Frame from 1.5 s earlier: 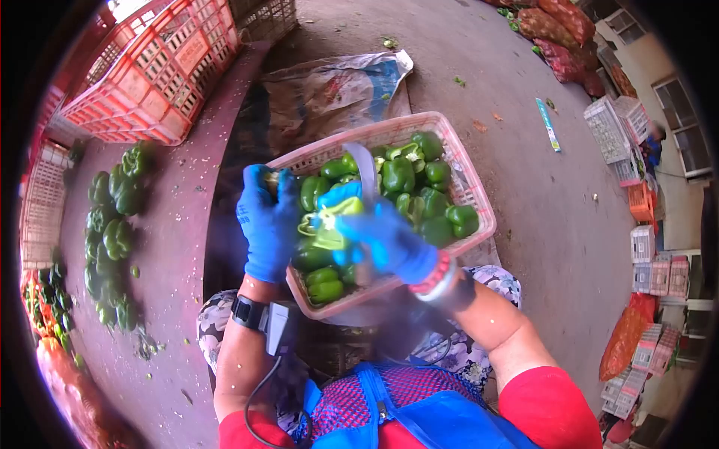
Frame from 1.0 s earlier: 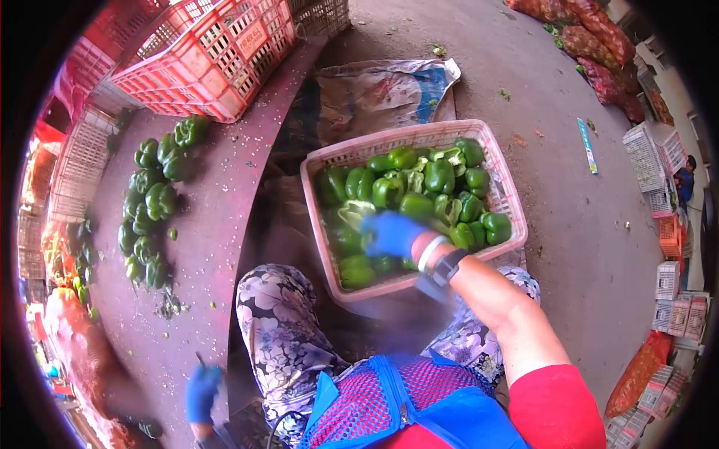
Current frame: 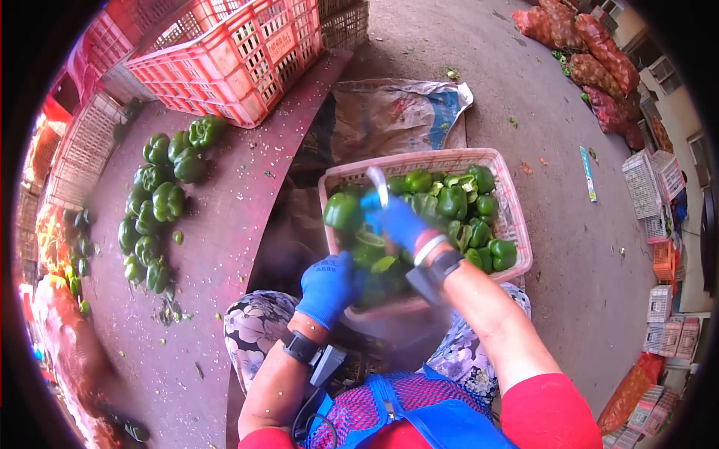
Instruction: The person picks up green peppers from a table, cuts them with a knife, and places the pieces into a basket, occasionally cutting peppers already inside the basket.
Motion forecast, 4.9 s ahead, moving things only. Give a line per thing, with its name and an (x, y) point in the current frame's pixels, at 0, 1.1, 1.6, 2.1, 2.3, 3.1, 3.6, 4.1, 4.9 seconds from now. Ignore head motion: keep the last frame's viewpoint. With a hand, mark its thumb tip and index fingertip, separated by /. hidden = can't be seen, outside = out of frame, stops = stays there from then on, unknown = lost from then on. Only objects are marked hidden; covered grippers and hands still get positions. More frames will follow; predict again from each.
curved knife with wooden handle: (383, 200) (449, 216) (416, 214) (430, 195) (434, 211) (414, 217) (414, 224) (423, 229) (425, 224)
green bell pepper: (158, 275) (158, 275) (146, 252) (401, 207) (405, 220) (391, 228) (397, 238) (399, 234) (407, 221)
left hand: (360, 272)/(344, 265) (320, 217)/(308, 209) (157, 257)/(141, 262) (380, 229)/(355, 175) (375, 224)/(408, 230) (385, 239)/(396, 213) (401, 239)/(407, 217) (410, 234)/(409, 231) (399, 215)/(404, 208)
right hand: (368, 213)/(364, 205) (449, 191)/(427, 191) (403, 205)/(394, 211) (412, 231)/(399, 192) (407, 252)/(407, 193) (396, 233)/(393, 217) (403, 244)/(407, 220) (408, 245)/(405, 219) (403, 235)/(408, 208)

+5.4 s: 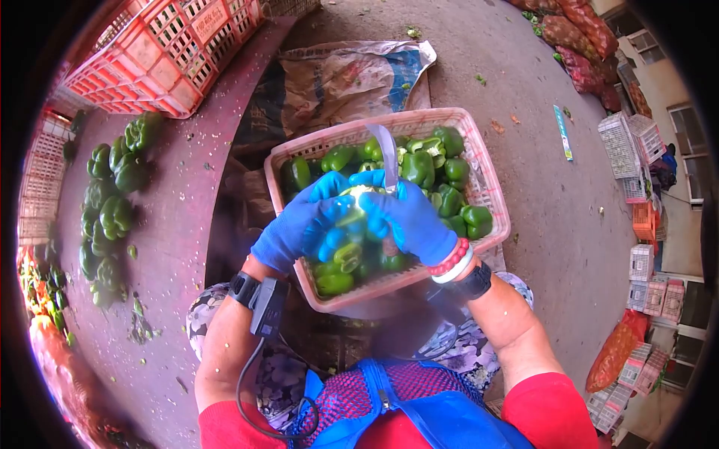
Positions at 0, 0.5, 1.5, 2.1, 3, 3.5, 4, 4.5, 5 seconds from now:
curved knife with wooden handle: (391, 185) (395, 202) (365, 178) (389, 170) (374, 194) (358, 201) (352, 203) (383, 231) (377, 223)
green bell pepper: (356, 205) (368, 189) (350, 186) hidden hidden hidden hidden hidden hidden
bunch of pepper stems and scraps: (139, 324) (139, 324) (139, 324) (139, 324) (134, 319) (132, 315) outside outside hidden
left hand: (345, 193)/(356, 189) (366, 196)/(374, 178) (353, 192)/(359, 193) (357, 197)/(351, 180) (132, 276)/(115, 287) (139, 269)/(136, 269) (194, 446)/outside outside outside
right hand: (368, 192)/(354, 188) (389, 169)/(365, 196) (367, 185)/(370, 174) (370, 189)/(360, 167) (371, 208)/(371, 183) (366, 212)/(359, 192) (363, 216)/(358, 198) (369, 224)/(371, 222) (362, 173)/(343, 179)

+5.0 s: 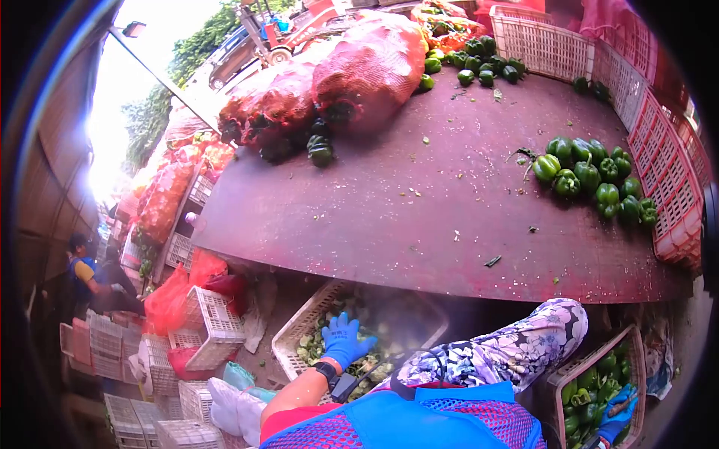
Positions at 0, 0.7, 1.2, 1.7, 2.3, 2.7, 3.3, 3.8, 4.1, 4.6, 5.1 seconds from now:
curved knife with wooden handle: (609, 410) (624, 403) (628, 392) (645, 390) (604, 410) (619, 420) (621, 423) (623, 425) (623, 425) (628, 424) (633, 422)
green bell pepper: (566, 184) (568, 178) (567, 189) (640, 370) (599, 397) (622, 396) (619, 399) (630, 404) (631, 403) (626, 398) (629, 403)
left hand: (368, 330)/(354, 323) (576, 197)/(570, 166) (578, 191)/(568, 185) (649, 373)/(643, 375) (599, 400)/(607, 396) (629, 395)/(629, 394) (615, 407)/(624, 395) (633, 403)/(633, 400) (636, 404)/(637, 398) (637, 402)/(639, 394) (630, 402)/(636, 394)
right hand: (638, 394)/(635, 384) (631, 397)/(625, 393) (629, 388)/(619, 389) (638, 387)/(646, 369) (597, 406)/(616, 387) (617, 411)/(628, 400) (603, 417)/(628, 415) (618, 422)/(646, 418) (620, 422)/(645, 416) (611, 416)/(638, 411) (628, 416)/(647, 398)

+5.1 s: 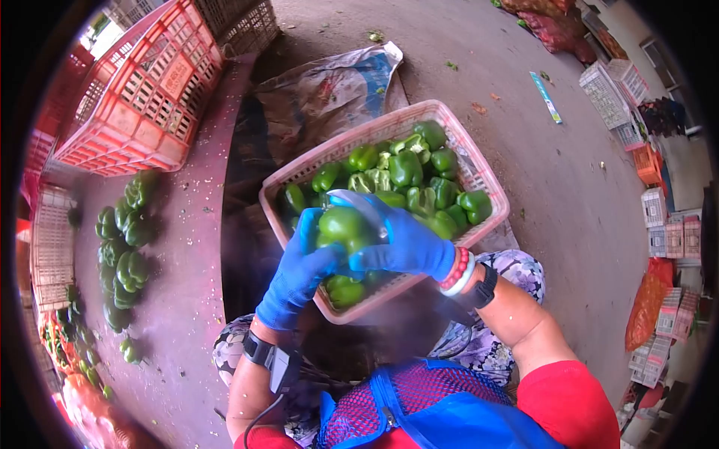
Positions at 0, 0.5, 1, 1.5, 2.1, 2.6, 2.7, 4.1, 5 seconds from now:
curved knife with wooden handle: (379, 228) (397, 229) (452, 186) hidden hidden (397, 213) (403, 227) (347, 204) (364, 214)
green bell pepper: (346, 231) (367, 255) (349, 251) (369, 210) (373, 227) (369, 212) (375, 227) hidden hidden
light green bell pepper: (131, 350) (131, 350) (131, 350) (131, 350) (131, 350) (131, 350) (131, 350) (127, 342) (330, 222)
left hand: (337, 248)/(335, 213) (354, 269)/(370, 217) (344, 270)/(353, 218) (361, 224)/(352, 189) (369, 239)/(371, 230) (362, 232)/(354, 216) (333, 199)/(316, 208) (133, 336)/(124, 342) (327, 241)/(322, 210)
right hand: (354, 272)/(339, 193) (379, 268)/(353, 191) (429, 185)/(416, 168) (374, 230)/(373, 229) (375, 236)/(366, 226) (379, 219)/(367, 225) (381, 216)/(368, 217) (342, 195)/(336, 211) (339, 237)/(341, 201)

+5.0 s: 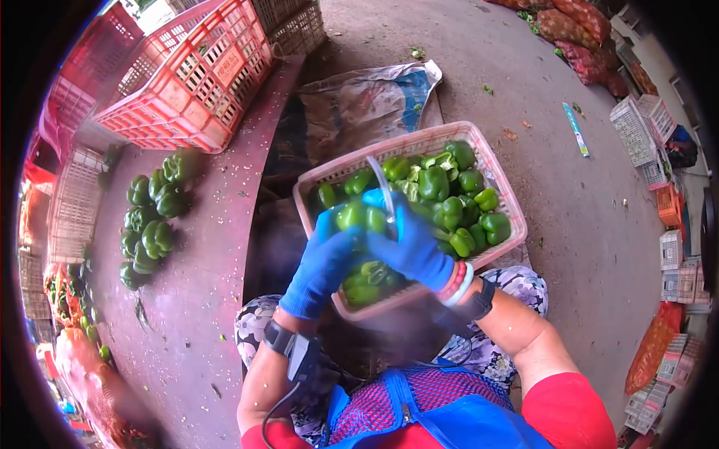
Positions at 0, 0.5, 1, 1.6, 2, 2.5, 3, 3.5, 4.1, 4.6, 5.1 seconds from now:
curved knife with wooden handle: (391, 216) (420, 223) (474, 194) (424, 224) (419, 257) (456, 198) (408, 209) (385, 201) (383, 209) (381, 217) (396, 211)
light green bell pepper: (359, 219) (397, 231) (450, 181) (402, 218) (414, 208) hidden hidden hidden hidden hidden hidden
large green bell pepper: (157, 238) (157, 238) (157, 238) (157, 238) (157, 238) (157, 238) (157, 238) (166, 240) (321, 213) (311, 211) (351, 224)
left hand: (354, 236)/(353, 208) (366, 255)/(378, 224) (391, 252)/(391, 224) (389, 234)/(396, 226) (387, 218)/(395, 213) (274, 225)/(296, 222) (168, 305)/(155, 294) (170, 243)/(160, 228) (338, 236)/(299, 201) (319, 236)/(297, 193) (342, 238)/(338, 209)
right hand: (366, 233)/(372, 201) (401, 240)/(389, 215) (458, 181)/(449, 178) (400, 232)/(393, 215) (413, 216)/(406, 223) (443, 190)/(441, 192) (406, 181)/(387, 190) (371, 203)/(369, 211) (345, 238)/(355, 183) (355, 239)/(354, 185) (377, 217)/(358, 207)

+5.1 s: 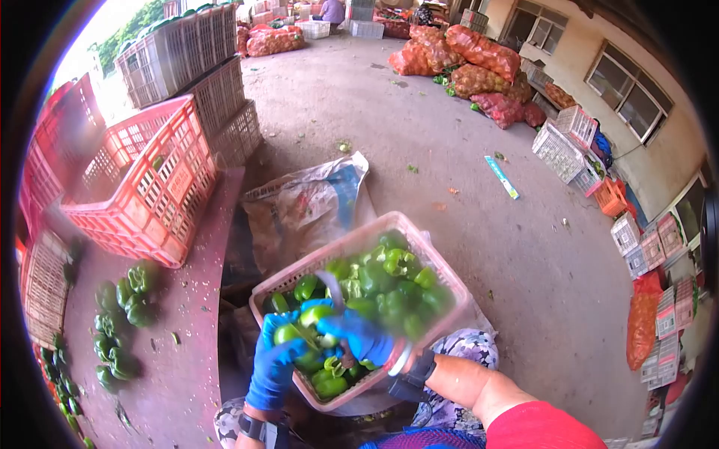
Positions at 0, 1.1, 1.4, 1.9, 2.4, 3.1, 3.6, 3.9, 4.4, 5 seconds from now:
curved knife with wooden handle: (340, 314) (341, 304) (330, 320) (332, 322) (348, 312) (351, 304) (358, 298) (352, 298) (342, 297) (332, 295)
large green bell pepper: (306, 331) (308, 302) (306, 331) (313, 338) (325, 324) (334, 323) (334, 323) hidden hidden hidden
left hand: (300, 344)/(292, 320) (290, 311)/(286, 287) (301, 331)/(294, 312) (296, 332)/(300, 324) (310, 319)/(309, 319) (334, 317)/(322, 314) (278, 288)/(282, 294) (280, 288)/(293, 288) (281, 301)/(319, 303) (288, 298)/(305, 300)
right hand: (326, 323)/(309, 316) (316, 328)/(326, 271) (317, 353)/(302, 295) (321, 338)/(313, 344) (334, 323)/(324, 324) (342, 323)/(330, 318) (345, 333)/(343, 293) (379, 317)/(387, 296) (314, 338)/(310, 309) (313, 310)/(313, 297)

